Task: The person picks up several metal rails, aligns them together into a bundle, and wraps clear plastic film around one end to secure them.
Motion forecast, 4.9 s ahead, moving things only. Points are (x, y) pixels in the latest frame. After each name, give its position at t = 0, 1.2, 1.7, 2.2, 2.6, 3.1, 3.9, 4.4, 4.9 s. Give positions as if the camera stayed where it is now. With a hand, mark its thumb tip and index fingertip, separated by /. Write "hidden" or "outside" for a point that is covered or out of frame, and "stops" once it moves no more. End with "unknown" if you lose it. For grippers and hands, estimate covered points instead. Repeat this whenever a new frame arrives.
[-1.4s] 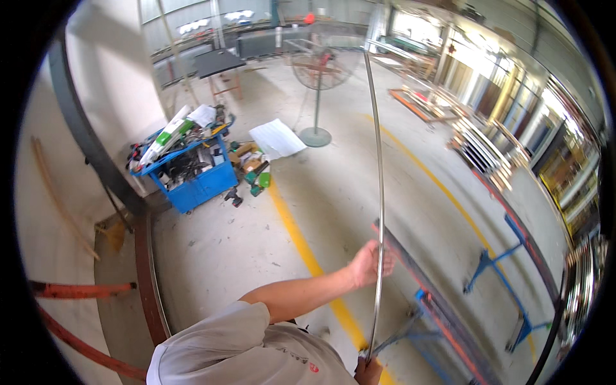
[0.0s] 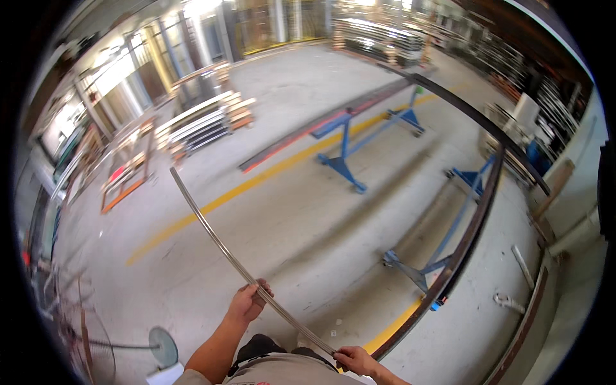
long silver metal rail: (269, 300) (416, 154) (450, 142) (464, 127) (465, 122) (451, 133) (446, 111) (471, 127) (470, 125)
left hand: (258, 285)/(265, 283) (398, 124)/(399, 123) (440, 113)/(441, 115) (461, 107)/(461, 109) (463, 110)/(464, 111) (447, 95)/(445, 94) (421, 82)/(418, 83) (405, 84)/(402, 84) (405, 82)/(402, 82)
right hand: (336, 357)/(336, 361) (436, 170)/(439, 176) (472, 145)/(474, 147) (491, 130)/(492, 131) (494, 128)/(495, 127) (496, 135)/(496, 132) (497, 139)/(498, 140) (489, 134)/(497, 136) (488, 133)/(496, 135)

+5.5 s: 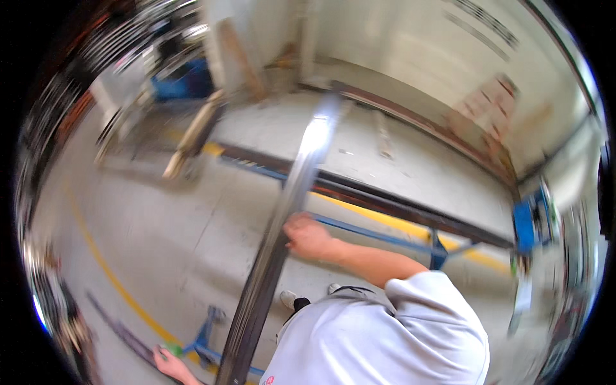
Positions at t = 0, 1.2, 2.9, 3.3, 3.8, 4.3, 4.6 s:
left hand: (161, 345)/(156, 342) (485, 284)/(482, 281) (532, 230)/(530, 230) (530, 222)/(529, 225) (536, 210)/(536, 212) (527, 218)/(525, 220) (531, 216)/(529, 217)
right hand: (298, 249)/(298, 233) (472, 331)/(470, 332) (547, 243)/(545, 244) (552, 225)/(551, 226) (551, 219)/(549, 220) (551, 217)/(549, 220) (555, 222)/(556, 222)

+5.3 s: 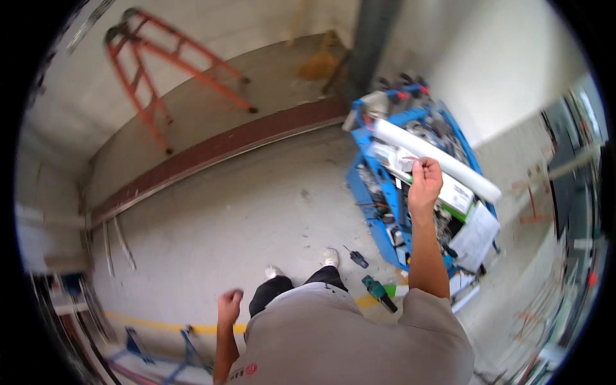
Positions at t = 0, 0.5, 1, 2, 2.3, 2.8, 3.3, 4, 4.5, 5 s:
small metal piece in white wrapper: (412, 161) (128, 264) (96, 255) (107, 236) (110, 231) (90, 225) (65, 242) (58, 270) (55, 288) (64, 321)
small metal clip with white tape: hidden (135, 193) (135, 193) (135, 193) (143, 193) (101, 201) (67, 235) (61, 266) (59, 288) (65, 318)
left hand: (239, 294)/(240, 296) (148, 261)/(142, 248) (110, 256)/(112, 253) (112, 242)/(114, 244) (114, 237)/(113, 237) (96, 229)/(98, 230) (69, 241)/(70, 240) (60, 268)/(62, 268) (58, 289)/(59, 288) (66, 320)/(67, 320)
right hand: (417, 163)/(417, 162) (144, 254)/(139, 253) (101, 249)/(99, 248) (136, 198)/(139, 198) (146, 193)/(149, 192) (104, 199)/(105, 199) (67, 235)/(67, 234) (62, 266)/(62, 266) (59, 288)/(59, 288) (64, 318)/(65, 318)

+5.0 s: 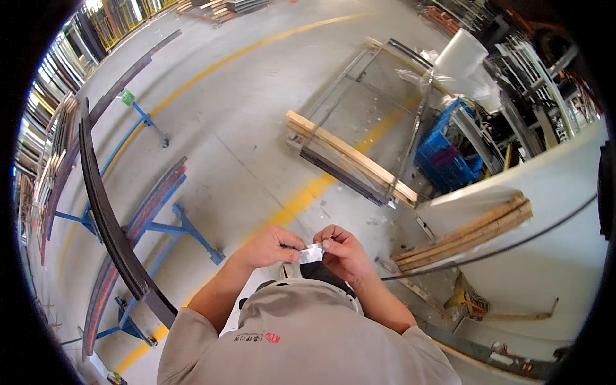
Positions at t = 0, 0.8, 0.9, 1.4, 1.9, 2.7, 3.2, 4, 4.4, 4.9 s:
small metal piece in white wrapper: (300, 254) (266, 38) (260, 28) (270, 4) outside (350, 14) (353, 47) (357, 76) (360, 79) (361, 79)
small metal clip with white tape: (315, 252) (272, 44) (266, 36) (278, 5) outside (354, 10) (346, 47) (355, 79) stops
left hand: (299, 258)/(304, 253) (261, 41)/(263, 36) (256, 29)/(258, 26) (271, 5)/(274, 4) outside (349, 11)/(348, 15) (352, 44)/(350, 44) (355, 76)/(356, 78) (358, 79)/(358, 79) (359, 80)/(358, 78)
right hand: (327, 242)/(326, 239) (278, 38)/(276, 36) (272, 30)/(270, 30) (274, 7)/(277, 6) outside (351, 10)/(352, 11) (342, 46)/(343, 48) (353, 78)/(354, 78) stops

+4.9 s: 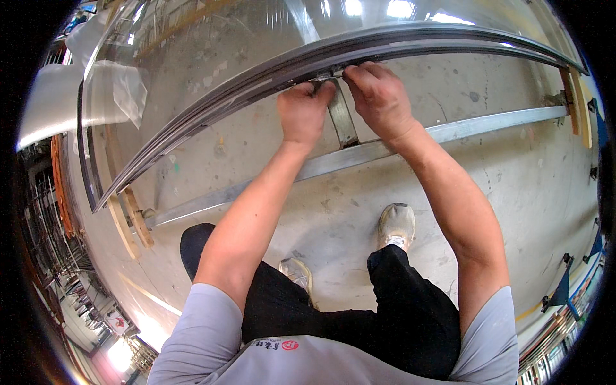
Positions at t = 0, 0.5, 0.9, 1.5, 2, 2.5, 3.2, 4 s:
small metal piece in white wrapper: (316, 85) hidden hidden hidden hidden hidden hidden (302, 140)
small metal clip with white tape: (334, 74) (335, 74) (335, 72) (339, 73) (338, 72) (348, 70) hidden hidden
left hand: (330, 85)/(315, 103) (330, 84)/(316, 105) (328, 85)/(317, 104) (331, 86)/(320, 101) (333, 86)/(323, 102) (330, 84)/(323, 97) (315, 88)/(316, 99) (290, 132)/(304, 143)
right hand: (352, 79)/(349, 74) (355, 82)/(350, 77) (352, 79)/(352, 76) (351, 80)/(355, 77) (353, 81)/(354, 75) (351, 72)/(369, 75) (378, 65)/(402, 80) (312, 82)/(342, 97)

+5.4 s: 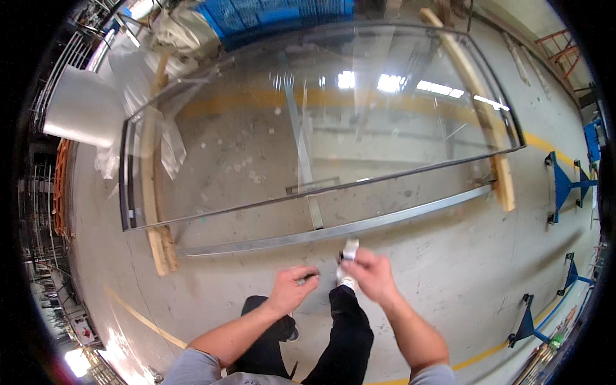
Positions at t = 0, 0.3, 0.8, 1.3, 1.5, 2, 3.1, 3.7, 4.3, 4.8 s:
small metal clip with white tape: (348, 252) outside hidden hidden hidden hidden hidden hidden outside outside
black-framed glass door with trolley: (308, 116) (308, 116) (308, 116) (308, 116) (308, 116) (308, 116) outside outside (370, 103) (370, 103)
left hand: (320, 284)/(318, 274) outside unknown
right hand: (345, 264)/(342, 257) outside unknown

